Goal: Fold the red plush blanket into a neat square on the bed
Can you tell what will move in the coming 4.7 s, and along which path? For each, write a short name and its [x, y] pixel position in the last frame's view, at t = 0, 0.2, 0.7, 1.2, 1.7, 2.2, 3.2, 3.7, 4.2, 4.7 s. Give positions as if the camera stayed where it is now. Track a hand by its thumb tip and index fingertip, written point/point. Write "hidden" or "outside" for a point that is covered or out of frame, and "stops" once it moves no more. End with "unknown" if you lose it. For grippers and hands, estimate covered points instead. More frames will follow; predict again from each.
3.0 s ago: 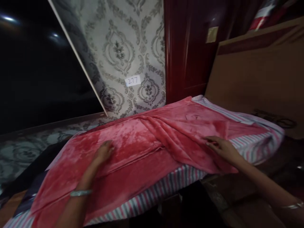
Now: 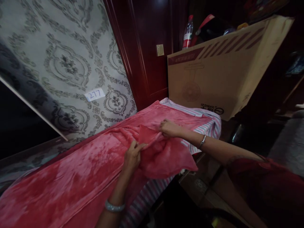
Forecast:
red plush blanket: [109, 158] [111, 160] [114, 155] [117, 152] [118, 152] [115, 153] [109, 161] [108, 162] [106, 163] [109, 157]
left hand: [137, 149]/[145, 145] [137, 145]/[142, 139] [138, 166]/[141, 160] [135, 165]/[136, 160] [135, 165]/[136, 157] unknown
right hand: [162, 131]/[161, 132] [176, 120]/[172, 118] [197, 161]/[192, 157] [197, 158]/[193, 162] [196, 152]/[198, 155] [185, 159]/[186, 161] [175, 164]/[172, 159] [176, 164]/[170, 155] [183, 145]/[179, 140] [189, 131]/[190, 126]

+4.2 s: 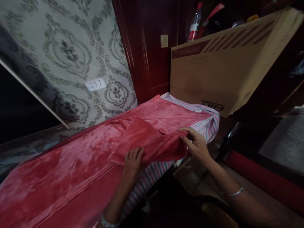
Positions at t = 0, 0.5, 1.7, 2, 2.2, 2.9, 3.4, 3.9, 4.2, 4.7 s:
red plush blanket: [107, 149] [110, 144] [152, 117] [153, 121] [153, 123] [150, 123] [148, 125] [154, 122] stops
left hand: [142, 161]/[144, 149] [111, 154]/[115, 147] [152, 76]/[153, 73] [150, 86]/[151, 83] [154, 92]/[154, 89] [147, 102]/[148, 102] [147, 101]/[147, 101] [156, 98]/[156, 96] [156, 95]/[156, 96] unknown
right hand: [180, 135]/[178, 131] [187, 122]/[188, 118] [197, 88]/[200, 88] [188, 95]/[189, 95] [186, 99]/[187, 100] [191, 97]/[192, 98] [189, 100]/[190, 101] stops

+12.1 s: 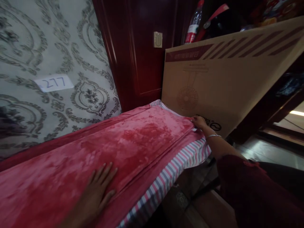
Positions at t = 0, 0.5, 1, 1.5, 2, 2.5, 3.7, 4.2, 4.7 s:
red plush blanket: [105, 152] [92, 174] [96, 178] [75, 194] [72, 193] [66, 197] [68, 198] [69, 198] [68, 201]
left hand: [110, 186]/[114, 168] [118, 204]/[119, 179] outside outside outside outside unknown
right hand: [190, 121]/[190, 121] [179, 124]/[177, 123] [128, 192]/[125, 188] outside outside outside outside outside outside

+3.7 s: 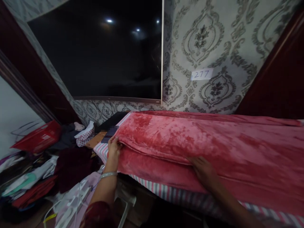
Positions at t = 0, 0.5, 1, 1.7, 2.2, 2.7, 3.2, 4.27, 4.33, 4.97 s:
red plush blanket: [199, 141] [198, 141] [199, 142] [250, 151] [242, 149] [236, 144] [230, 144] [228, 145] [226, 144] [224, 145]
left hand: [118, 138]/[114, 137] [114, 139]/[112, 136] [116, 130]/[113, 128] [201, 151]/[207, 149] [191, 154]/[195, 151] [189, 157]/[195, 157] [190, 157]/[197, 154] [169, 141]/[171, 135] [168, 142]/[169, 135] [165, 127]/[163, 123]
right hand: [194, 163]/[185, 158] [193, 162]/[184, 156] [191, 163]/[185, 161] [222, 146]/[216, 145] [201, 134]/[201, 133] [192, 122]/[193, 118] [192, 119]/[191, 112] [194, 115]/[197, 112] [195, 116]/[197, 112] [198, 119]/[201, 115]

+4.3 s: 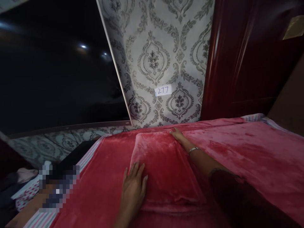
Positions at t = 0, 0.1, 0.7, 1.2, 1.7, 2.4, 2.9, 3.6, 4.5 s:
red plush blanket: [204, 161] [203, 161] [202, 162] [204, 164] [200, 162] [201, 161] [207, 159] [213, 165] [216, 166]
left hand: [144, 178]/[146, 166] [143, 179]/[144, 166] [139, 155]/[138, 149] [143, 143]/[138, 137] [139, 140]/[136, 136] [140, 143]/[141, 137] unknown
right hand: [169, 132]/[170, 127] [169, 132]/[171, 127] [173, 136]/[175, 130] [175, 144]/[172, 135] [176, 143]/[172, 136] [176, 138]/[173, 132] [181, 159]/[181, 147] [190, 180]/[189, 159] [196, 183]/[190, 167]

